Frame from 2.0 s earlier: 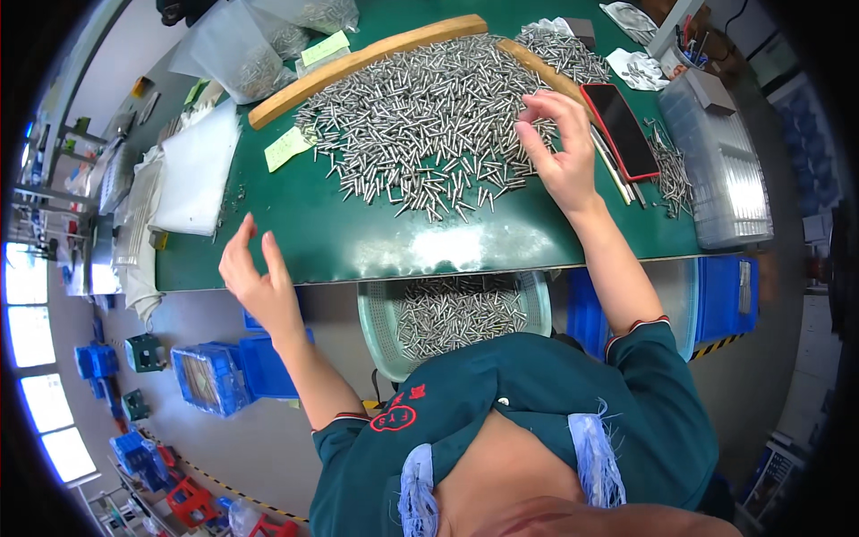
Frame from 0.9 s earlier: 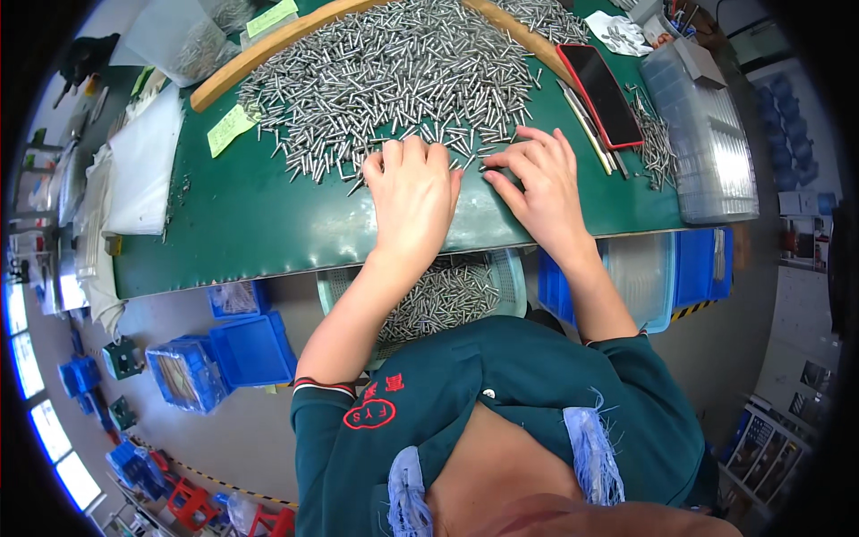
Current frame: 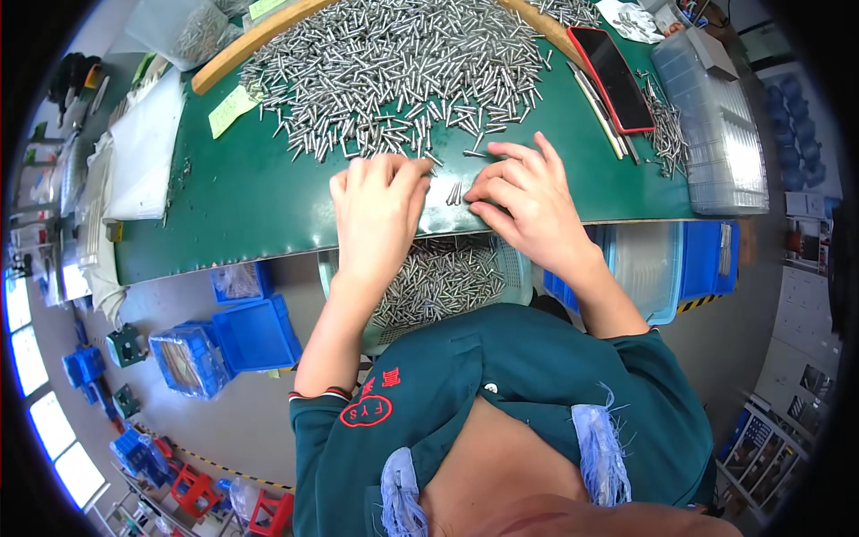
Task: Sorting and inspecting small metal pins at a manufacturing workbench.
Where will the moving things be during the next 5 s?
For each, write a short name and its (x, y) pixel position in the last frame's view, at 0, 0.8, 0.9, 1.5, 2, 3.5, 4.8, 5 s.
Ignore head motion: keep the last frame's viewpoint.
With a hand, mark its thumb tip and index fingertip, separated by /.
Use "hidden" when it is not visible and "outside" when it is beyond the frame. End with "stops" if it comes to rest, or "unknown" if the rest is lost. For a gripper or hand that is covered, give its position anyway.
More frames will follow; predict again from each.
left hand: (422, 185)/(426, 166) (434, 215)/(430, 201) (433, 216)/(429, 204) (459, 208)/(457, 186) (457, 207)/(458, 194) (435, 219)/(438, 204) (394, 212)/(391, 195) (427, 211)/(423, 189)
right hand: (478, 210)/(475, 195) (455, 212)/(455, 180) (455, 209)/(454, 179) (490, 169)/(486, 158) (564, 17)/(561, 14) (459, 213)/(459, 197) (472, 214)/(470, 184) (463, 216)/(462, 191)

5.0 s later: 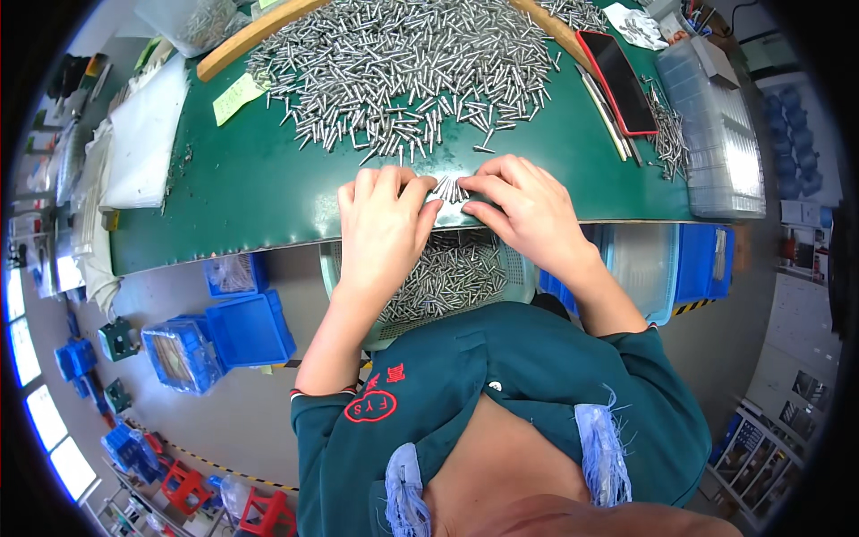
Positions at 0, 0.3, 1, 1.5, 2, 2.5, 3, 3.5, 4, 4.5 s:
bunch of small metal pins: (450, 189) (457, 192) (466, 232) (460, 243) (459, 243) (465, 268) (448, 288) hidden hidden hidden
bunch of small metal pins: hidden hidden hidden hidden hidden hidden hidden hidden (429, 171) (446, 179)
left hand: (435, 204)/(432, 182) (432, 212)/(431, 199) (451, 228)/(476, 233) (460, 246)/(474, 245) (460, 248)/(475, 249) (449, 283)/(463, 269) (387, 248)/(398, 228) (394, 177)/(404, 156) (424, 183)/(416, 161) (430, 194)/(426, 181)
right hand: (470, 211)/(470, 185) (462, 211)/(464, 185) (472, 244)/(458, 220) (477, 247)/(457, 193) (474, 249)/(456, 191) (457, 251)/(446, 255) (449, 285)/(433, 280) (486, 168)/(485, 153) (465, 197)/(464, 184) (457, 201)/(457, 170)

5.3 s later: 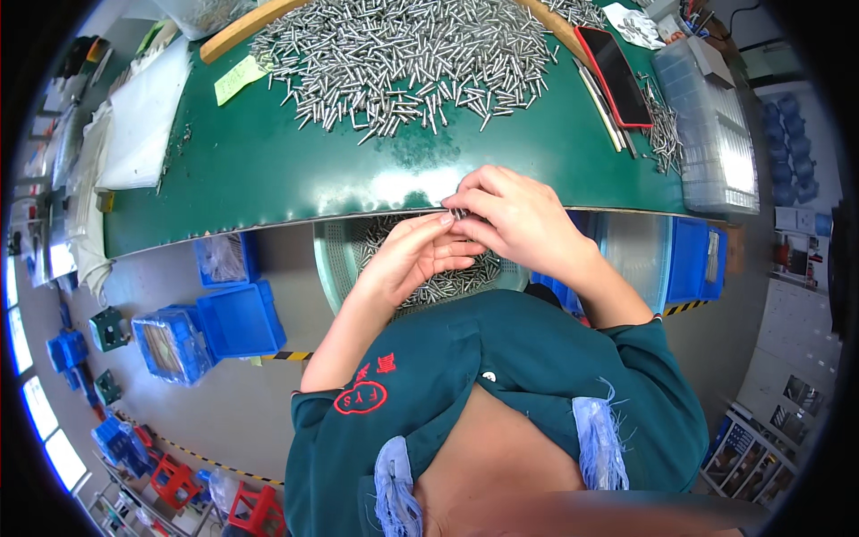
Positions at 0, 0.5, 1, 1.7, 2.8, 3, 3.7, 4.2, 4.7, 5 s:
bunch of small metal pins: (458, 213) (458, 217) (453, 219) (448, 224) (457, 240) (454, 246) hidden hidden hidden hidden
bunch of small metal pins: hidden hidden hidden hidden hidden hidden hidden (426, 150) (428, 167) (437, 179)
left hand: (441, 211)/(466, 217) (459, 225)/(472, 230) (454, 230)/(459, 222) (451, 231)/(454, 218) (436, 224)/(446, 252) (434, 230)/(440, 258) (409, 141)/(414, 117) (411, 155)/(414, 132) (412, 180)/(413, 167) (417, 193)/(414, 182)
right hand: (463, 223)/(458, 205) (473, 227)/(455, 186) (474, 225)/(452, 180) (464, 224)/(453, 209) (458, 221)/(443, 230) (453, 229)/(436, 237) (455, 139)/(452, 122) (449, 169)/(453, 155) (434, 176)/(430, 155) (444, 197)/(440, 164)

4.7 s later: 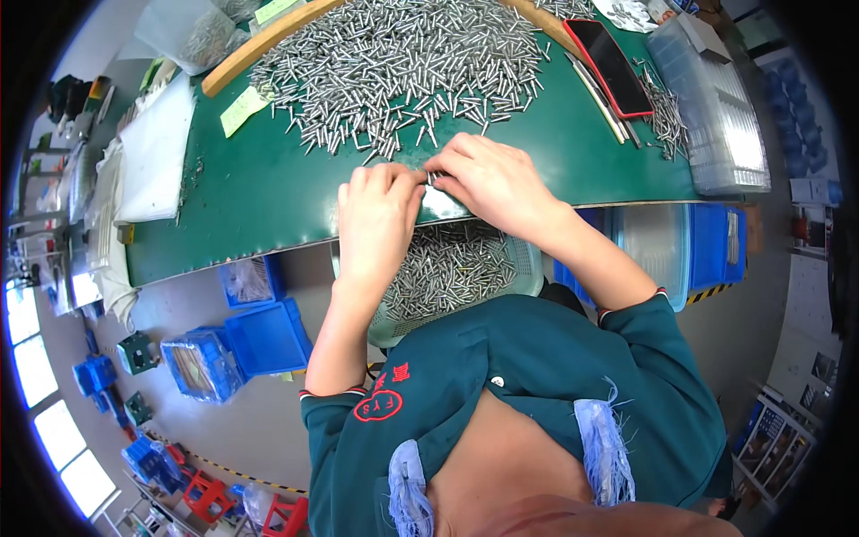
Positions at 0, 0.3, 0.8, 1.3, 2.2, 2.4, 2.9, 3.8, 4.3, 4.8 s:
bunch of small metal pins: (432, 179) (442, 190) (440, 192) (447, 204) (459, 225) (454, 223) (470, 228) hidden hidden hidden
bunch of small metal pins: hidden hidden hidden hidden hidden hidden hidden hidden (407, 156) (432, 176)
left hand: (418, 192)/(418, 180) (424, 205)/(420, 195) (424, 240)/(434, 222) (451, 221)/(474, 228) (453, 231)/(469, 226) (453, 233)/(468, 228) (433, 240)/(443, 226) (258, 180)/(244, 149) (398, 181)/(407, 161) (418, 195)/(425, 177)
right hand: (439, 187)/(433, 166) (450, 206)/(443, 175) (444, 203)/(440, 182) (471, 234)/(458, 220) (470, 235)/(447, 195) (466, 233)/(448, 204) (470, 215)/(449, 220) (470, 174)/(464, 156) (457, 166)/(444, 152) (453, 191)/(451, 178)

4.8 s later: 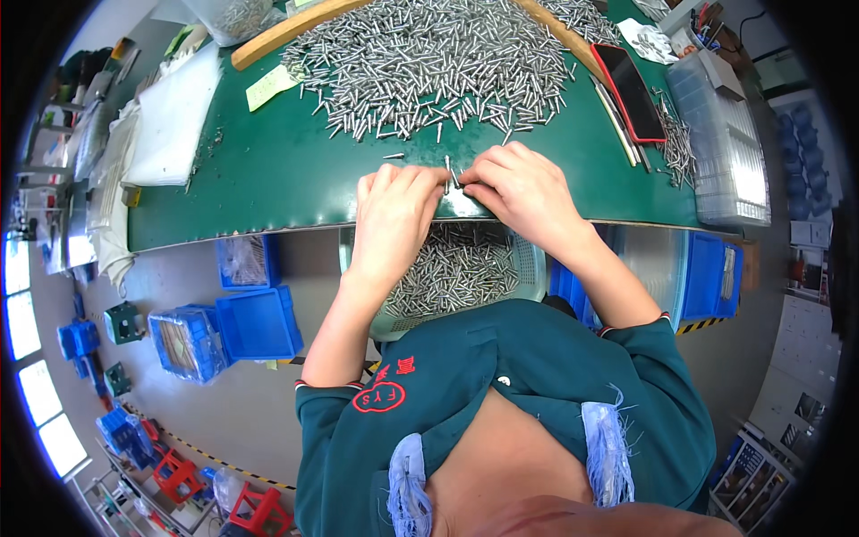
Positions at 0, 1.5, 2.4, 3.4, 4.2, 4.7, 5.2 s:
bunch of small metal pins: (451, 176) (472, 176) (475, 178) (480, 199) (473, 228) (468, 228) (465, 232)
left hand: (436, 193)/(444, 176) (409, 164)/(402, 149) (441, 189)/(444, 178) (464, 238)/(485, 236) (473, 234)/(487, 234) (473, 236)/(484, 235) (474, 243)/(483, 231)
right hand: (470, 193)/(470, 180) (482, 185)/(484, 164) (479, 194)/(475, 165) (477, 210)/(479, 195) (490, 236)/(470, 189) (486, 234)/(470, 185) (480, 230)/(470, 220)

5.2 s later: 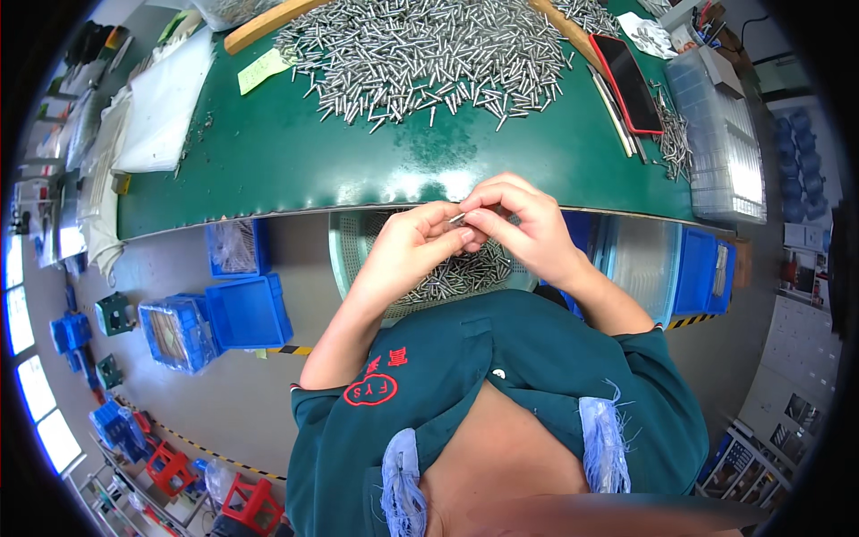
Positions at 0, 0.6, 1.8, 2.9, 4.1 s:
bunch of small metal pins: hidden hidden hidden (438, 150) (450, 175)
left hand: (466, 229)/(475, 217) (399, 180)/(405, 161) (405, 121)/(403, 96) (422, 151)/(426, 141) (433, 191)/(431, 176)
right hand: (473, 216)/(463, 206) (467, 244)/(455, 242) (472, 134)/(455, 104) (455, 153)/(451, 138) (469, 189)/(459, 157)

